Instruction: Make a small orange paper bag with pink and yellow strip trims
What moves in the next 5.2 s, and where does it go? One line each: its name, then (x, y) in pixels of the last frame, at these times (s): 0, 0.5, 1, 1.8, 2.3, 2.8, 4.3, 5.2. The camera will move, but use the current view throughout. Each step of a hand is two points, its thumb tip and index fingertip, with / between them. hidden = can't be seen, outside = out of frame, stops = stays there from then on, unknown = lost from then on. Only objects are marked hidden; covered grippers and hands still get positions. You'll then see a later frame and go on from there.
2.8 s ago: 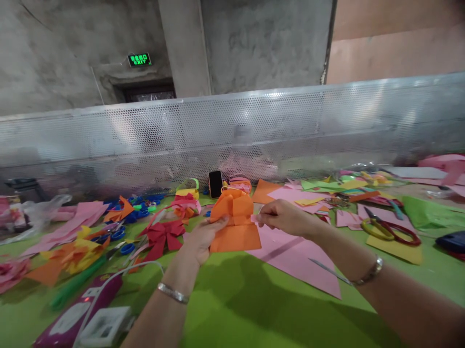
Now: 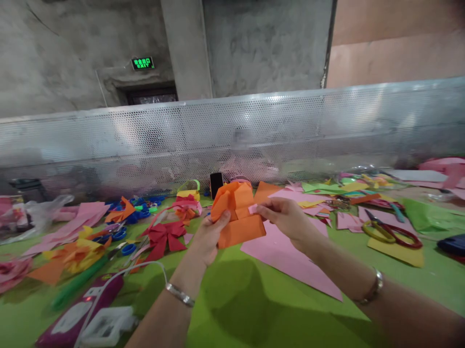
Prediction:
orange folded paper bag: (237, 214) (238, 211) (240, 216) (242, 224) (237, 228) (244, 247) (260, 300) (260, 302)
pink paper strip: (254, 209) (255, 212) (234, 211) (207, 209) (205, 209) (229, 209) (259, 247) (259, 249)
small dark thread snips: hidden hidden hidden hidden (310, 230) (310, 230) (269, 243) (268, 243)
left hand: (233, 212)/(233, 210) (236, 213)/(237, 211) (239, 214)/(236, 214) (229, 219)/(225, 215) (227, 219)/(222, 216) (242, 220)/(237, 220) (261, 246)/(251, 260) (260, 252)/(255, 264)
right hand: (255, 207)/(256, 213) (251, 212)/(257, 216) (250, 218)/(254, 220) (250, 229)/(251, 226) (247, 235)/(247, 234) (334, 201)/(336, 203) (270, 241)/(291, 260) (268, 243)/(291, 260)

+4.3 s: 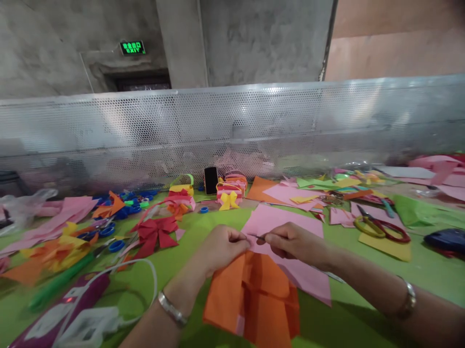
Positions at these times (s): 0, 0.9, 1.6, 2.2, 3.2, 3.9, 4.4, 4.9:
orange folded paper bag: (251, 299) (251, 300) (250, 298) (249, 297) (244, 278) (238, 318) (241, 327) (242, 328)
pink paper strip: (251, 244) (251, 246) (252, 246) (250, 245) (246, 235) (258, 267) (258, 277) (257, 277)
small dark thread snips: (262, 240) (261, 240) (262, 239) (261, 240) (297, 226) stops
blue hot glue gun: (445, 241) (445, 241) (445, 241) (445, 241) (445, 241) (322, 252) (302, 263) (301, 266)
left hand: (253, 243)/(243, 257) (253, 249)/(247, 261) (253, 252)/(264, 252) (251, 252)/(253, 259) (255, 240)/(254, 240) (253, 274)/(247, 281) (266, 283)/(253, 294) (254, 284)/(252, 293)
right hand: (263, 238)/(284, 256) (261, 240)/(284, 257) (262, 238)/(283, 255) (260, 235)/(283, 253) (449, 221)/(456, 220) (341, 257)/(351, 288) (318, 274)/(315, 277) (315, 276)/(321, 290)

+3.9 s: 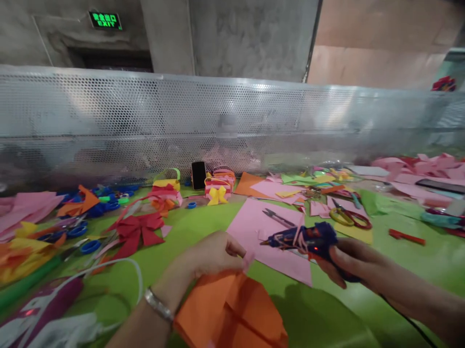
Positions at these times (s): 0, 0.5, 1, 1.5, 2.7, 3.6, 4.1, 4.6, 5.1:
orange folded paper bag: (230, 311) (232, 319) (233, 320) (232, 321) (234, 315) (243, 263) (247, 269) stops
pink paper strip: (248, 259) (248, 269) (246, 269) (248, 269) (251, 265) (233, 217) (237, 219) (236, 221) (235, 229)
blue hot glue gun: (309, 241) (291, 252) (291, 255) (286, 249) (308, 258) (396, 214) stops
left hand: (244, 266)/(238, 274) (256, 274)/(243, 286) (244, 276)/(242, 285) (252, 276)/(245, 286) (245, 275)/(237, 277) (238, 224)/(239, 222) (240, 229)/(236, 227) (242, 232)/(234, 227) (237, 231)/(236, 227)
right hand: (324, 244)/(330, 271) (303, 261)/(299, 265) (301, 263)/(304, 276) (297, 259)/(292, 262) (316, 260)/(312, 267) (238, 223)/(239, 224) (238, 230)/(241, 222) (238, 229)/(240, 222) (245, 229)/(237, 233)

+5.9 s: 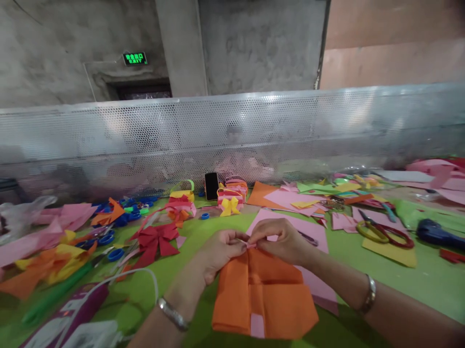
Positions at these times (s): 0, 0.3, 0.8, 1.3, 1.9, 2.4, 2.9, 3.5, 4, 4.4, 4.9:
orange folded paper bag: (262, 294) (261, 292) (260, 293) (257, 296) (254, 289) (260, 293) (261, 292) (268, 297) (276, 295) (271, 281) (245, 224)
pink paper strip: (251, 245) (251, 245) (251, 245) (250, 248) (248, 245) (251, 244) (252, 245) (257, 249) (258, 247) (254, 242) (219, 226)
left hand: (253, 249)/(251, 241) (252, 250)/(251, 241) (251, 247)/(249, 238) (250, 249)/(248, 237) (252, 247)/(245, 230) (250, 248)/(248, 225) (251, 249)/(250, 229) (253, 253)/(252, 233) (253, 249)/(252, 233) (255, 250)/(253, 240) (240, 231)/(233, 221)
right hand: (256, 242)/(247, 248) (258, 241)/(248, 250) (257, 240)/(248, 249) (258, 242)/(248, 252) (257, 239)/(247, 243) (252, 249)/(259, 252) (255, 250)/(261, 251) (255, 242)/(262, 254) (259, 252)/(274, 256) (256, 236)/(278, 244) (252, 225)/(250, 218)

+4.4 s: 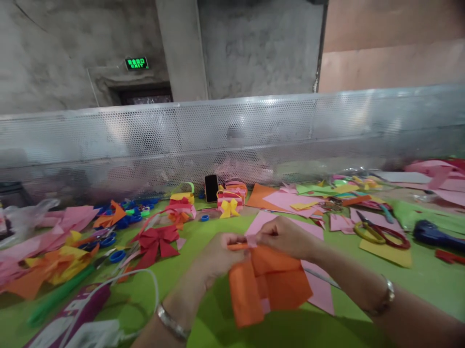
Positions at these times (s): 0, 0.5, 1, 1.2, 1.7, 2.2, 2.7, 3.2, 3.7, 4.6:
orange folded paper bag: (267, 280) (243, 225) (239, 226) (240, 226) (235, 228) (237, 225) (239, 231) (240, 233) (251, 236) (239, 230)
pink paper strip: (251, 243) (218, 227) (255, 222) (258, 224) (250, 223) (255, 224) (260, 227) hidden hidden hidden
left hand: (253, 251)/(251, 241) (238, 232)/(231, 223) (235, 236)/(224, 225) (235, 239)/(228, 223) (235, 232)/(241, 230) (233, 233)/(236, 231) unknown
right hand: (254, 236)/(274, 244) (250, 226)/(248, 220) (258, 218)/(245, 212) (257, 238)/(243, 219) (251, 233)/(255, 231) (259, 224)/(267, 238) (260, 226)/(265, 241) (252, 230)/(245, 218) (261, 228)/(251, 221) (254, 226)/(250, 210)

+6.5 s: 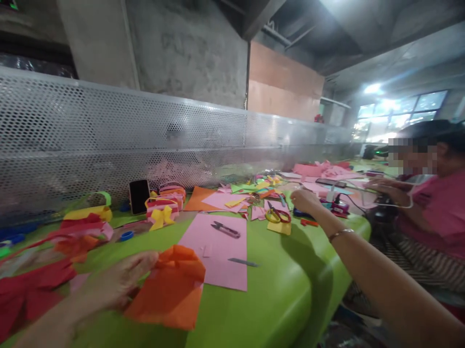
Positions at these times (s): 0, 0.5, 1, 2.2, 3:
orange folded paper bag: hidden (172, 317) (203, 295) (202, 310) (200, 315)
pink paper strip: hidden hidden (192, 329) (178, 344) (179, 344)
blue hot glue gun: (304, 216) (305, 202) (265, 228) (242, 271) (217, 290)
right hand: (289, 198)/(290, 195) (307, 202)/(313, 213) (278, 245)/(285, 255) (251, 284)/(259, 291) (222, 298)/(248, 300)

